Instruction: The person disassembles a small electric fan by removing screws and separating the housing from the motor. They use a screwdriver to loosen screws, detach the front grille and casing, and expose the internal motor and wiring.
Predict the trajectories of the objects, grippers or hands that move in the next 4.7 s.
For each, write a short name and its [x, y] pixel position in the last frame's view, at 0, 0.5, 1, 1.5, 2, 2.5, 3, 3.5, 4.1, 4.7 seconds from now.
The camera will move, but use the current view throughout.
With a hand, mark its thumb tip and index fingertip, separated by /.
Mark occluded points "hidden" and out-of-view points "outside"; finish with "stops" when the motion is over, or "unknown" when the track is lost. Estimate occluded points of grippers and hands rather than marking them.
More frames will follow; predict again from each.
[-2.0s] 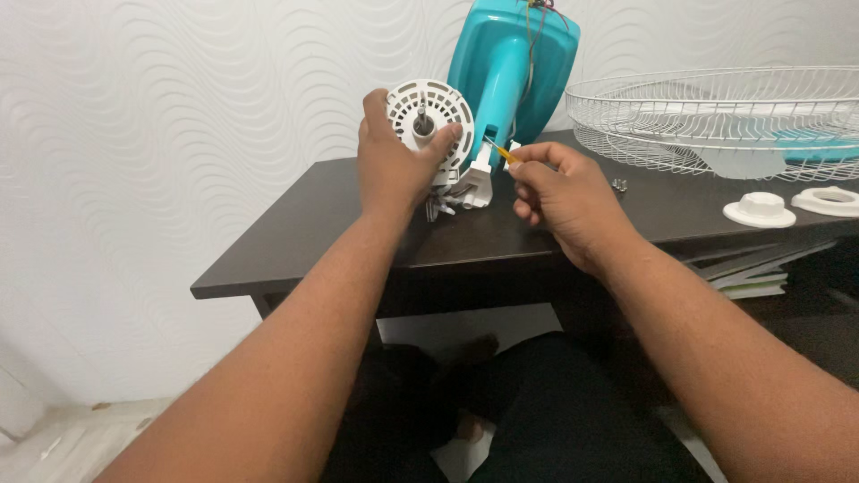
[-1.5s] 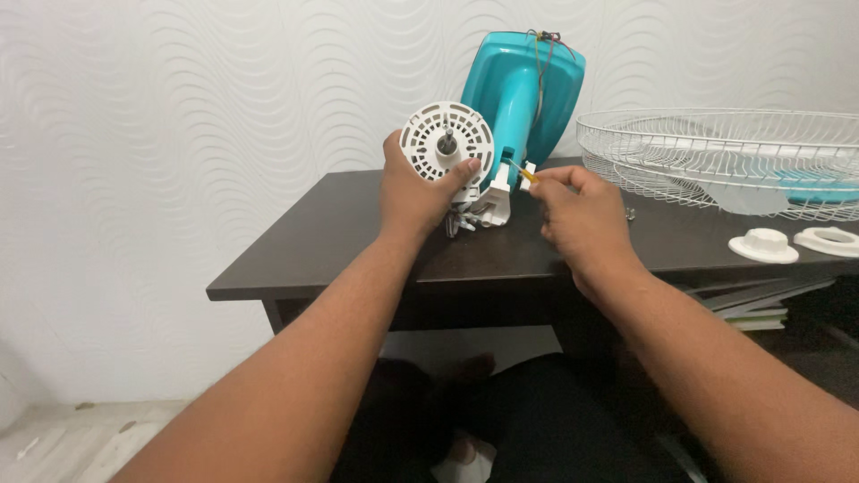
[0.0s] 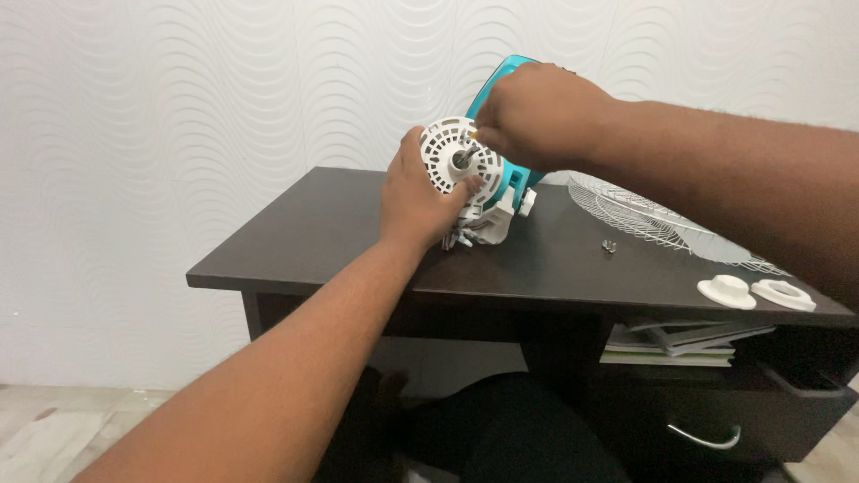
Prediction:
yellow-handled screwdriver: [478, 134] [487, 125] [496, 115] [490, 116] [496, 116] [493, 118] [493, 114] [492, 112] [495, 109] [501, 116]
right hand: [486, 134]/[505, 144] [495, 113]/[516, 115] [483, 124]/[499, 111] [485, 128]/[490, 116] [481, 126]/[494, 115] [481, 125]/[495, 116] [476, 122]/[492, 112] [482, 126]/[491, 116] [480, 123]/[495, 117] [492, 124]/[505, 121]

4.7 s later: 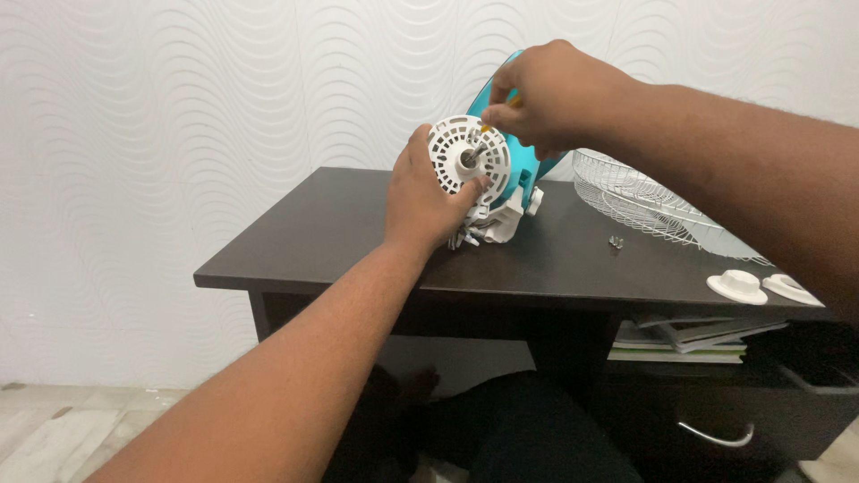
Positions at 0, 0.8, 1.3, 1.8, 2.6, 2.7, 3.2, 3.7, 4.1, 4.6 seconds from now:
right hand: [494, 119]/[507, 116] [483, 123]/[492, 109] [483, 120]/[500, 109] [483, 121]/[495, 109] [485, 125]/[505, 116] [493, 131]/[507, 122] [490, 120]/[499, 106] [480, 124]/[488, 109] [495, 119]/[504, 122] [490, 123]/[493, 111]

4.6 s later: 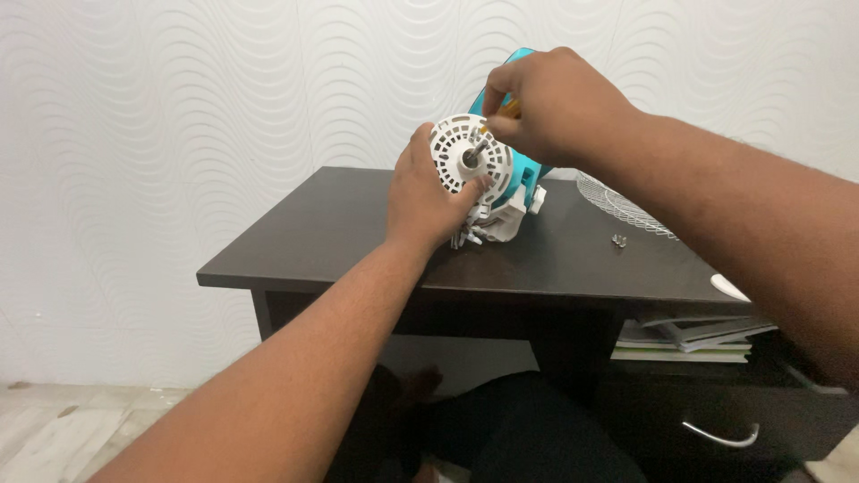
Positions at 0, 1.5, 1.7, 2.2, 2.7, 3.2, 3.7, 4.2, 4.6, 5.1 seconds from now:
yellow-handled screwdriver: [503, 114] [499, 123] [505, 117] [508, 116] [503, 97] [479, 130] [466, 131] [467, 132] [484, 107] [664, 197]
right hand: [494, 124]/[498, 111] [500, 110]/[530, 130] [488, 128]/[495, 114] [495, 132]/[504, 114] [523, 124]/[516, 94] [485, 145]/[475, 125] [484, 150]/[483, 127] [489, 145]/[488, 121] [490, 124]/[496, 103] [646, 221]/[657, 206]

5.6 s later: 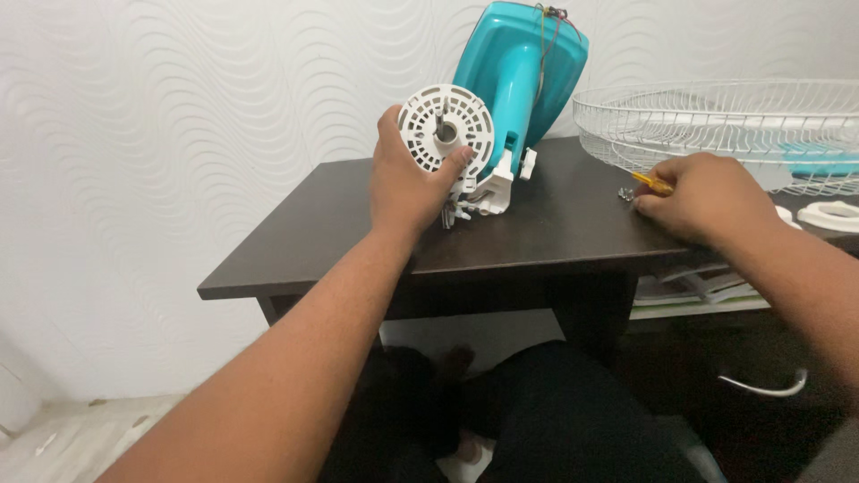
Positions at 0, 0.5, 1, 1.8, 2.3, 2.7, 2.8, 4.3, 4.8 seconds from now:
yellow-handled screwdriver: [650, 181] [650, 215] [655, 176] [667, 176] [657, 185] [647, 188] [650, 187] [621, 193] [573, 208]
right hand: [641, 206]/[655, 188] [645, 232]/[665, 238] [661, 192]/[667, 187] [660, 194]/[675, 196] [647, 209]/[668, 195] [640, 209]/[655, 189] [640, 209]/[655, 194] [620, 211]/[616, 203] [578, 212]/[579, 204]

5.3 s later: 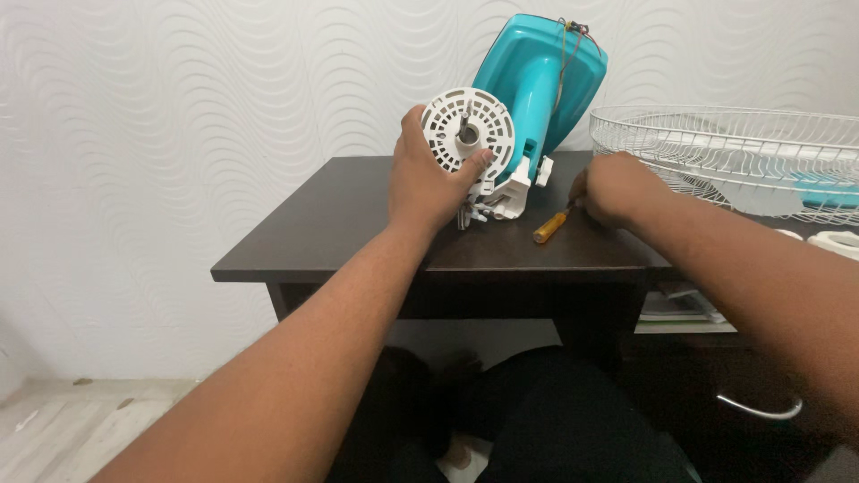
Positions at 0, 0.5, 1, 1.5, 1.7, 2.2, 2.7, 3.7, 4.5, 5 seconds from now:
small metal screw: [653, 210] [653, 210] [653, 210] [653, 210] [653, 210] [653, 210] [629, 216] hidden hidden hidden
left hand: [487, 159]/[421, 107] [485, 155]/[422, 106] [486, 157]/[422, 106] [486, 157]/[422, 108] [486, 156]/[423, 108] [486, 156]/[422, 106] [486, 158]/[422, 109] [486, 156]/[421, 108] [483, 158]/[420, 109] [479, 150]/[409, 89]
right hand: [588, 203]/[574, 200] [613, 191]/[612, 192] [633, 216]/[627, 213] [621, 230]/[626, 225] [621, 230]/[631, 209] [591, 271]/[605, 245] [573, 247]/[603, 249] [606, 237]/[624, 222] [600, 232]/[622, 224] [518, 243]/[540, 221]

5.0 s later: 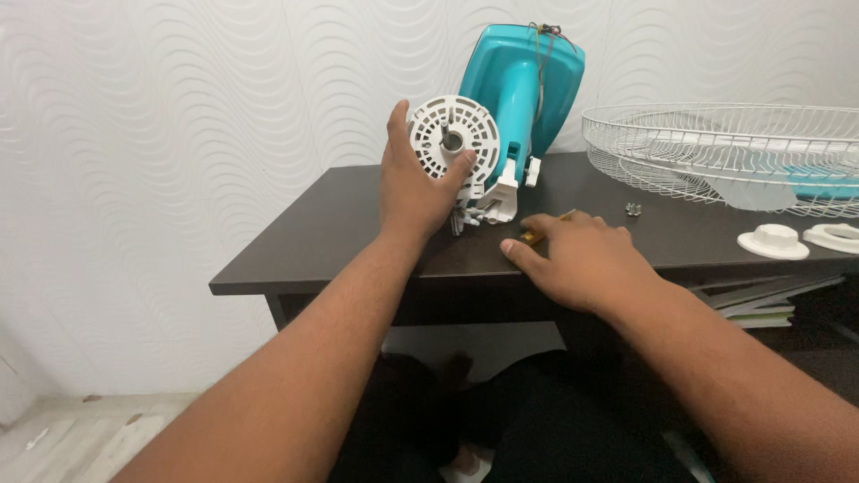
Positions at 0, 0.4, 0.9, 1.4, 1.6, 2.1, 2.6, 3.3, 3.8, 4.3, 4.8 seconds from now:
yellow-handled screwdriver: [537, 233] [544, 207] [549, 213] [555, 219] [555, 219] [555, 219] [555, 219] [542, 219] [541, 171] [429, 147] [416, 137]
white fan motor with slotted cover: [452, 141] [434, 146] [406, 175] [404, 177] [403, 180] [408, 188] [410, 190] [411, 192] [409, 186] stops
teal fan base and stand: [521, 94] [487, 96] [495, 94] stops
left hand: [470, 157]/[400, 100] [452, 151]/[385, 102] [412, 167]/[357, 150] [388, 206]/[359, 170] [386, 197]/[360, 172] [387, 204]/[365, 192] [386, 200]/[368, 184] [404, 187]/[365, 161] [413, 201]/[365, 159] [418, 202]/[366, 161] [418, 212]/[367, 165]
right hand: [511, 248]/[534, 225] [541, 224]/[544, 217] [494, 177]/[497, 168] [442, 188]/[456, 166] [446, 194]/[457, 177] [444, 196]/[454, 169] [446, 186]/[464, 168] [532, 222]/[553, 217] [536, 177]/[548, 174] [426, 146]/[438, 145] [413, 138]/[430, 132]

